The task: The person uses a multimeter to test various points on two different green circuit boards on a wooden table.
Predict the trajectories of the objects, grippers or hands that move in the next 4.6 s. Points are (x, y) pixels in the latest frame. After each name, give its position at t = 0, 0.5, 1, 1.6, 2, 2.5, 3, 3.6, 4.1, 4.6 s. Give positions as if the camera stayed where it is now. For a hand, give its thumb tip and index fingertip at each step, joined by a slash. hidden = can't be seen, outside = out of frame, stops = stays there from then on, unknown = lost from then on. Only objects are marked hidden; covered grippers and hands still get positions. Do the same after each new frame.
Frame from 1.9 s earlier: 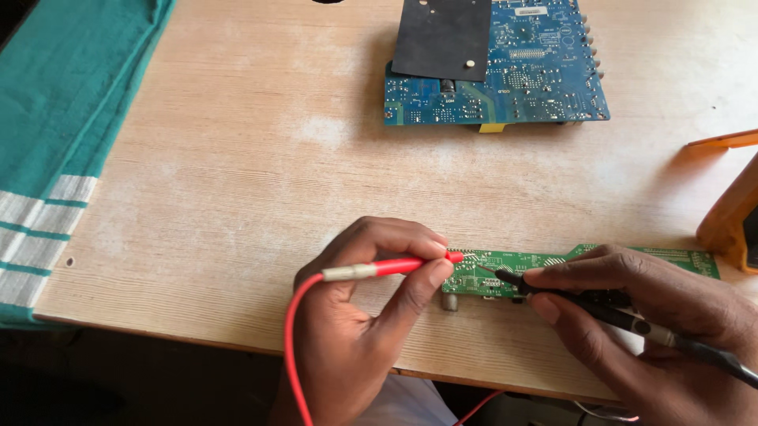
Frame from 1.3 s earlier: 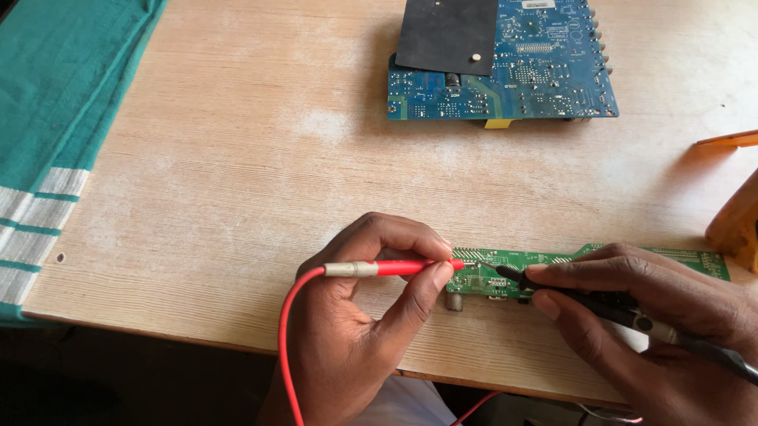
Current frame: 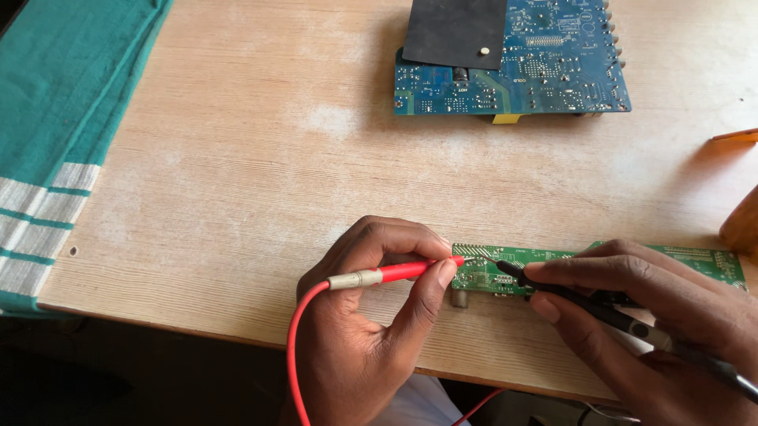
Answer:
red multimeter probe: (397, 272) (392, 270) (396, 270) (399, 279) (403, 278) (402, 277) (392, 279) (392, 280) (360, 258) (369, 263)
black multimeter probe: (589, 305) (583, 304) (581, 306) (593, 310) (592, 310) (594, 312) (584, 307) (582, 311) (588, 303) (572, 316)
left hand: (450, 265)/(437, 255) (443, 262)/(434, 253) (449, 263)/(436, 254) (450, 274)/(445, 265) (457, 273)/(449, 260) (459, 275)/(451, 261) (443, 274)/(441, 262) (443, 271)/(441, 261) (426, 262)/(421, 253) (425, 267)/(417, 257)
right hand: (541, 307)/(536, 268) (539, 312)/(532, 271) (539, 315)/(528, 274) (544, 305)/(549, 272) (540, 303)/(542, 275) (544, 303)/(542, 279) (537, 307)/(535, 273) (537, 316)/(529, 279) (539, 306)/(535, 269) (533, 332)/(516, 276)

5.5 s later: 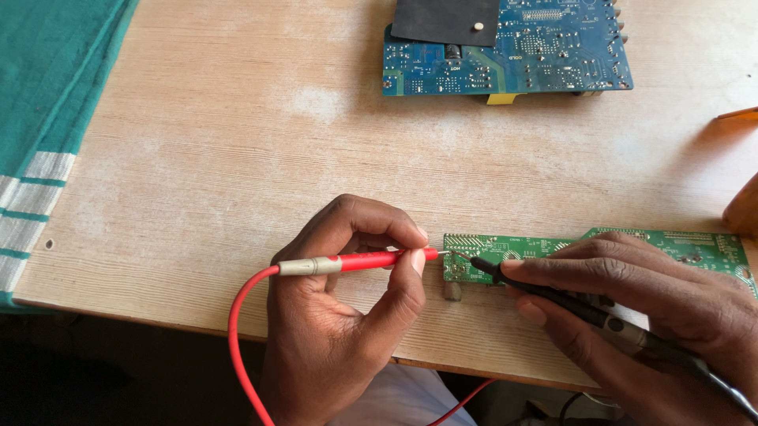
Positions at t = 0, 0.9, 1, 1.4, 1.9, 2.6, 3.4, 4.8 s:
red multimeter probe: (359, 260) (353, 264) (354, 265) (357, 266) (355, 267) (369, 284) (364, 278) (386, 293)
black multimeter probe: (568, 303) (583, 310) (584, 310) (581, 310) (581, 311) (577, 309) (569, 310) (642, 309)
left hand: (419, 259)/(413, 249) (421, 268)/(419, 248) (419, 271)/(417, 251) (421, 272)/(416, 255) (418, 269)/(412, 258) (435, 291)/(429, 276) (428, 283)/(423, 269) (453, 292)/(448, 278)
right hand: (530, 317)/(510, 262) (536, 310)/(531, 274) (537, 310)/(531, 273) (535, 311)/(528, 276) (535, 310)/(532, 278) (532, 314)/(522, 275) (526, 318)/(515, 278) (590, 300)/(587, 288)

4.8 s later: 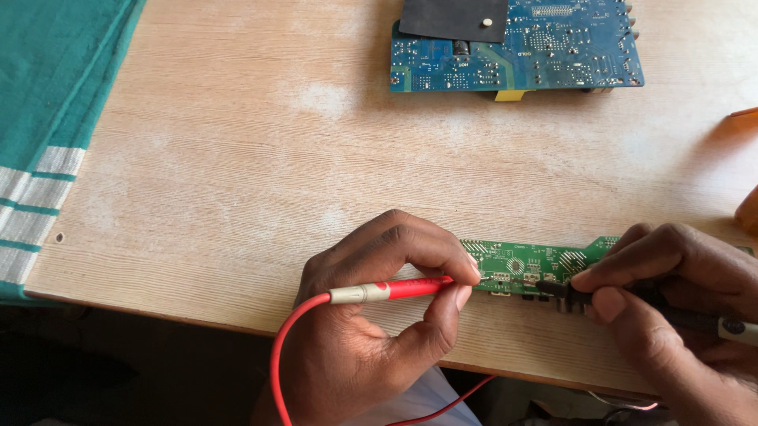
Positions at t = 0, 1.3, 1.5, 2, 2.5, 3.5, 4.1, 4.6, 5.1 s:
red multimeter probe: (399, 289) (387, 291) (376, 291) (378, 290) (378, 289) (378, 287) (396, 285) (393, 281) (390, 297)
black multimeter probe: (657, 310) (636, 322) (627, 317) (626, 316) (628, 312) (632, 307) (642, 311) (637, 311) (610, 325)
left hand: (467, 289)/(462, 275) (447, 292)/(457, 279) (448, 277)/(453, 272) (437, 271)/(437, 266) unknown
right hand: (604, 301)/(600, 289) (584, 310)/(585, 298) (577, 308)/(583, 302) (589, 313)/(585, 306) (554, 296)/(574, 308) (585, 300)/(583, 289) (588, 296)/(586, 285) (582, 303)/(582, 289) (576, 312)/(576, 308)

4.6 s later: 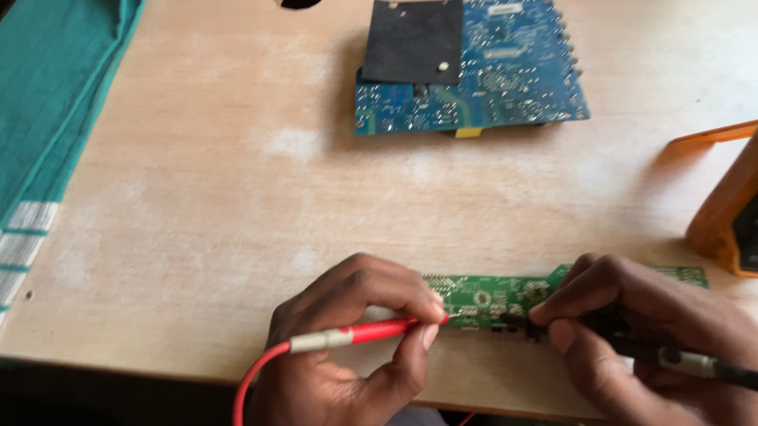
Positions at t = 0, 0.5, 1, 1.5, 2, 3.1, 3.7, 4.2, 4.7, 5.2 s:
red multimeter probe: (370, 331) (370, 343) (392, 337) (423, 332) (369, 330) (404, 331) (400, 337) (401, 336) (402, 330) (400, 329)
black multimeter probe: (614, 341) (588, 360) (589, 362) (588, 359) (608, 333) (649, 308) (624, 310) (619, 308) (628, 305) (625, 306)
left hand: (428, 331)/(428, 320) (413, 327)/(408, 319) (405, 354)/(403, 325) (416, 349)/(408, 328) (423, 326)/(423, 314) (478, 344)/(449, 323) (468, 362)/(454, 346) (468, 361)/(457, 345) (467, 355)/(457, 338) (458, 364)/(452, 351)
right hand: (561, 334)/(559, 321) (554, 347)/(554, 344) (554, 354)/(556, 344) (556, 352)/(558, 344) (560, 322)/(559, 308) (615, 309)/(605, 294) (580, 318)/(574, 308) (574, 315)/(573, 306) (571, 302)/(581, 299) (570, 304)/(571, 299)

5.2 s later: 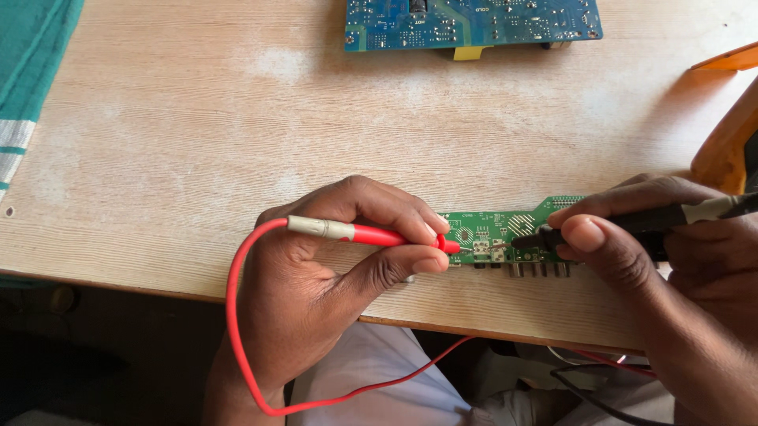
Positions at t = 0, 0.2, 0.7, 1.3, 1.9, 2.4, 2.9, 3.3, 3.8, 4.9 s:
black multimeter probe: (624, 225) (624, 226) (627, 226) (630, 228) (624, 230) (634, 229) (621, 233) (615, 238) (615, 242) (624, 239)
right hand: (563, 223)/(566, 224) (565, 225)/(568, 226) (568, 226)/(568, 225) (572, 220)/(572, 220) (563, 228)/(566, 227) (567, 224)/(568, 225) (559, 231)/(559, 226) (557, 241)/(554, 229) (556, 245)/(554, 233) (561, 237)/(568, 232)

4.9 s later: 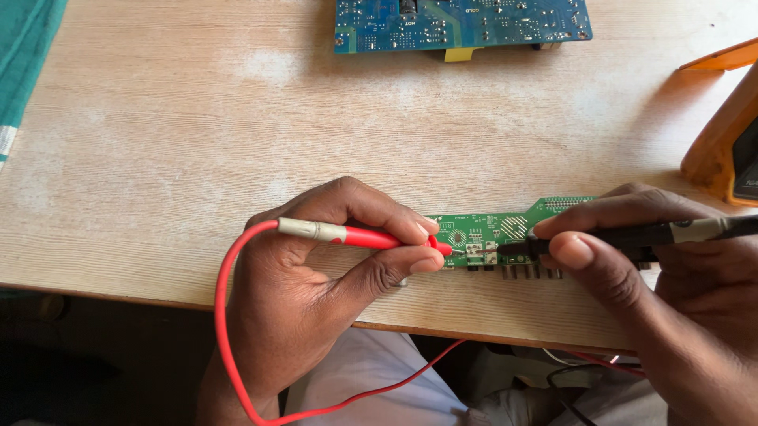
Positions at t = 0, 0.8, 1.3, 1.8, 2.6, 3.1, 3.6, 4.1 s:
black multimeter probe: (612, 238) (607, 238) (602, 242) (601, 239) (623, 223) (611, 231) stops
left hand: (432, 264)/(429, 252) (433, 265)/(431, 253) (434, 264)/(427, 249) (433, 265)/(430, 249) (432, 266)/(428, 253) (430, 260)/(427, 241) (428, 251)/(426, 231) (434, 256)/(430, 234)
right hand: (552, 236)/(558, 232) (548, 243)/(547, 232) (546, 245)/(544, 236) (546, 241)/(544, 230) (561, 220)/(563, 221) (554, 229)/(553, 223) stops

